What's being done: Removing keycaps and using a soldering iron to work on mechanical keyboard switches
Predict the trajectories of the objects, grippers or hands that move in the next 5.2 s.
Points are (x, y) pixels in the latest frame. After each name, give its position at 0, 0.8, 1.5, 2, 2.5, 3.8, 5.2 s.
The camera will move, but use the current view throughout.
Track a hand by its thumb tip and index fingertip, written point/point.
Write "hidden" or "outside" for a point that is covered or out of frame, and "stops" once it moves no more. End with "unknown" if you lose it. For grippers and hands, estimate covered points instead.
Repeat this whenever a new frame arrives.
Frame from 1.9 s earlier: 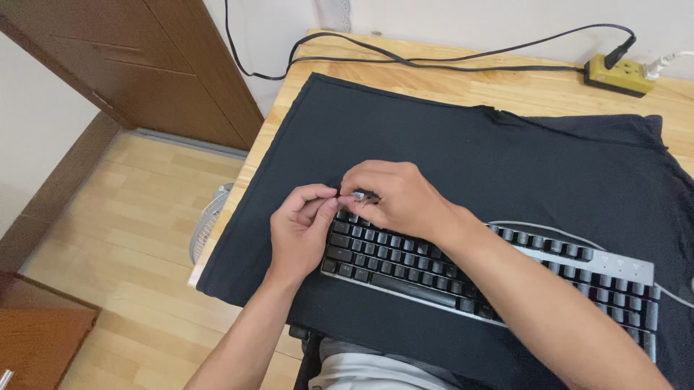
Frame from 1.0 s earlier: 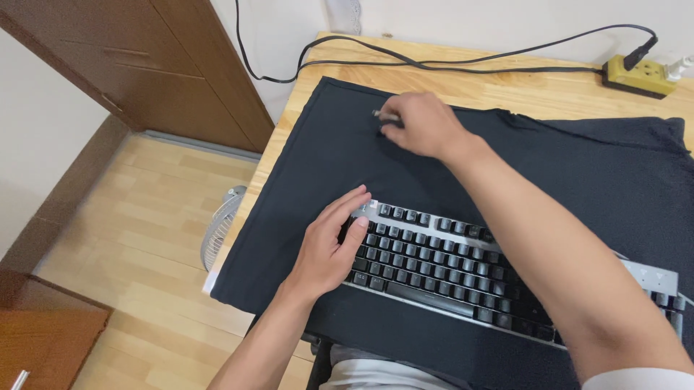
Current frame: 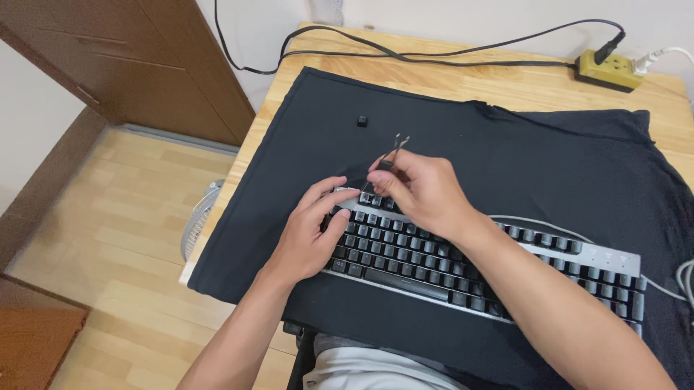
metal keycap puller with black handle: (385, 166) (365, 187) (370, 190) (370, 188) (395, 189) (378, 111) (404, 165)
black keycap: (365, 198) hidden hidden (347, 204) (349, 198) (370, 124) (378, 123)
left hand: (344, 212)/(359, 190) (363, 215)/(366, 184) (366, 208)/(366, 187) (368, 208)/(361, 193) (357, 203)/(355, 180) (351, 211)/(372, 194) (361, 189)/(381, 188)
right hand: (370, 175)/(373, 176) (361, 194)/(365, 193) (361, 193)/(360, 192) (359, 194)/(365, 193) (376, 180)/(381, 191) (376, 129)/(381, 119) (393, 173)/(388, 169)

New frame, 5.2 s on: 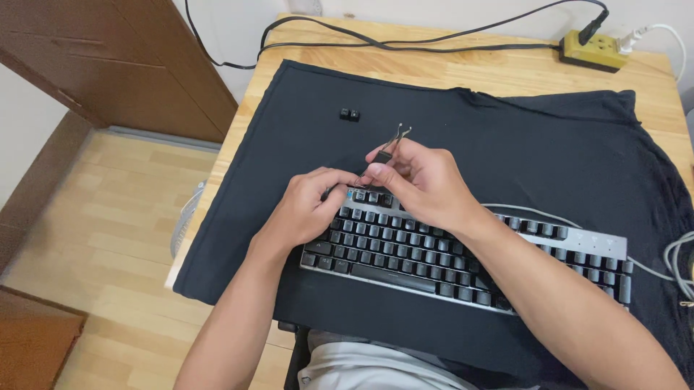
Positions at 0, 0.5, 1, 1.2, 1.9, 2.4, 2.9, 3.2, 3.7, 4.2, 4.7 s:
metal keycap puller with black handle: (383, 158) (356, 199) (353, 195) (356, 190) (368, 185) (368, 179) (367, 178) (367, 176) (371, 173) (397, 192) (375, 198)
black keycap: (360, 196) hidden hidden hidden hidden hidden hidden hidden (356, 189) (354, 185) (354, 179)
left hand: (342, 183)/(363, 182) (342, 193)/(361, 182) (356, 205)/(362, 185) (359, 204)/(359, 183) (363, 203)/(359, 181) (365, 197)/(357, 188) (362, 195)/(355, 189) (360, 194)/(355, 190) (358, 189)/(353, 188) (358, 190)/(357, 179) (349, 183)/(355, 168)
right hand: (372, 166)/(367, 162) (356, 201)/(351, 198) (354, 199)/(359, 197) (356, 194)/(361, 190) (357, 188)/(362, 190) (356, 185)/(367, 186) (357, 185)/(366, 184) (355, 184)/(363, 182) (359, 179)/(360, 180) (392, 182)/(398, 199) (367, 184)/(358, 173)

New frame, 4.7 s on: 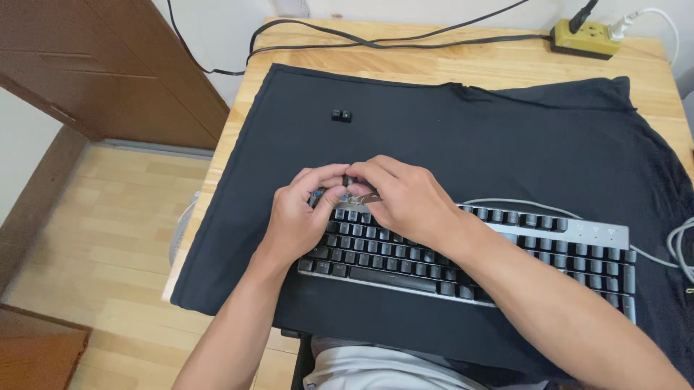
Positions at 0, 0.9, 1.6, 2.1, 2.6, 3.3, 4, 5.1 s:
metal keycap puller with black handle: (369, 198) (360, 102) (372, 166) (393, 164) (368, 195) (367, 185) (374, 188) (390, 209)
black keycap: (347, 180) (354, 118) stops
left hand: (342, 184)/(347, 169) (350, 198)/(366, 187) (362, 202)/(373, 188) (363, 202)/(369, 192) (353, 199)/(370, 190) (354, 199)/(366, 192) (368, 204)/(363, 189) (357, 200)/(354, 186)
right hand: (360, 184)/(350, 173) (359, 119)/(360, 112) (373, 166)/(350, 157) (376, 176)/(374, 167) (357, 200)/(357, 199) (363, 191)/(367, 184) (362, 192)/(372, 194) (368, 194)/(360, 183)

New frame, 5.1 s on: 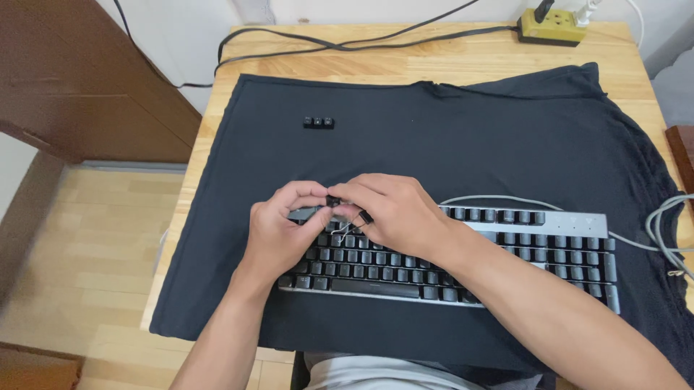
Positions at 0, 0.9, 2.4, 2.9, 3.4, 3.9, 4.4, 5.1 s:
metal keycap puller with black handle: (364, 217) (350, 117) (391, 144) (372, 170) (351, 205) (356, 201) (371, 182) (382, 163)
black keycap: (333, 200) (344, 125) (338, 123) stops
black keycap: (358, 208) (358, 208) (358, 208) (358, 208) (358, 205) (358, 203) (358, 201) (363, 180)
left hand: (332, 210)/(327, 195) (337, 213)/(349, 200) (352, 207)/(361, 198) (346, 209)/(356, 199) (345, 212)/(357, 201) (342, 212)/(357, 200) (357, 215)/(357, 198) (371, 190)/(370, 172)
right hand: (341, 203)/(332, 193) (349, 125)/(349, 117) (376, 150)/(370, 143) (360, 179)/(357, 171) (351, 208)/(342, 203) (354, 204)/(352, 205) (359, 189)/(353, 189) (366, 164)/(364, 167)

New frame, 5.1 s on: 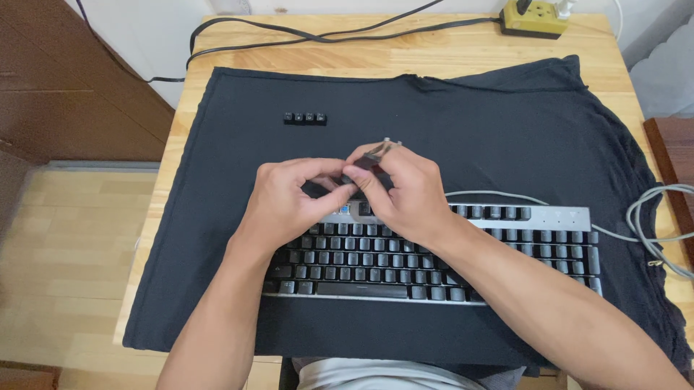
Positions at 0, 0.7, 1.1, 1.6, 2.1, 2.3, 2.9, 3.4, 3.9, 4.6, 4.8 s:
metal keycap puller with black handle: (367, 161) (375, 195) (377, 161) (330, 105) (328, 109) (330, 108) (389, 163) (365, 205) (355, 218) (378, 195) (383, 187)
black keycap: (347, 179) (341, 173) (354, 152) (329, 119) stops
left hand: (356, 190)/(354, 170) (337, 183)/(343, 161) (342, 200)/(347, 162) (354, 213)/(359, 201) (354, 214)/(360, 204) (355, 214)/(363, 198) (358, 211)/(367, 201) (351, 211)/(365, 206) (350, 211)/(357, 214) (372, 218)/(371, 193) (370, 203)/(368, 189)
right hand: (349, 163)/(348, 166) (348, 179)/(343, 167) (364, 157)/(361, 150) (335, 121)/(335, 114) (331, 120)/(335, 109) (326, 127)/(334, 104) (369, 178)/(364, 171) (353, 212)/(358, 211) (356, 216)/(355, 212) (368, 197)/(359, 196) (369, 189)/(362, 189)

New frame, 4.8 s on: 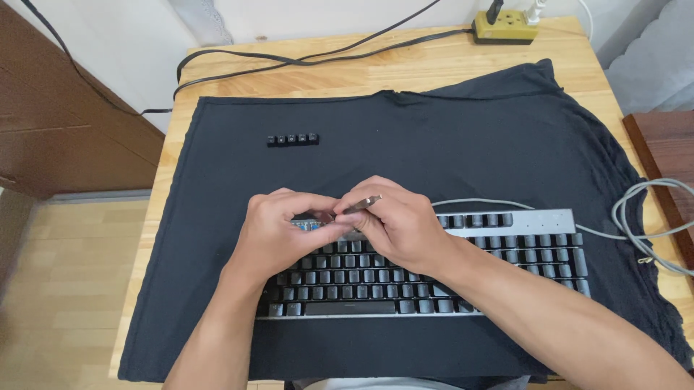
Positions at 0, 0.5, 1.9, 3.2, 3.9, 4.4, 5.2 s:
metal keycap puller with black handle: (356, 207) (358, 194) (366, 129) (355, 171) (356, 239) (358, 226) (359, 225)
black keycap: hidden (340, 207) (354, 138) (323, 138) stops
left hand: (347, 222)/(343, 209) (346, 214)/(347, 199) (347, 227)/(362, 221) stops
right hand: (342, 209)/(337, 210) (347, 195)/(341, 195) (359, 145)/(359, 133) (354, 180)/(352, 176) (353, 235)/(347, 234) (354, 228)/(351, 225) (356, 224)/(352, 223)

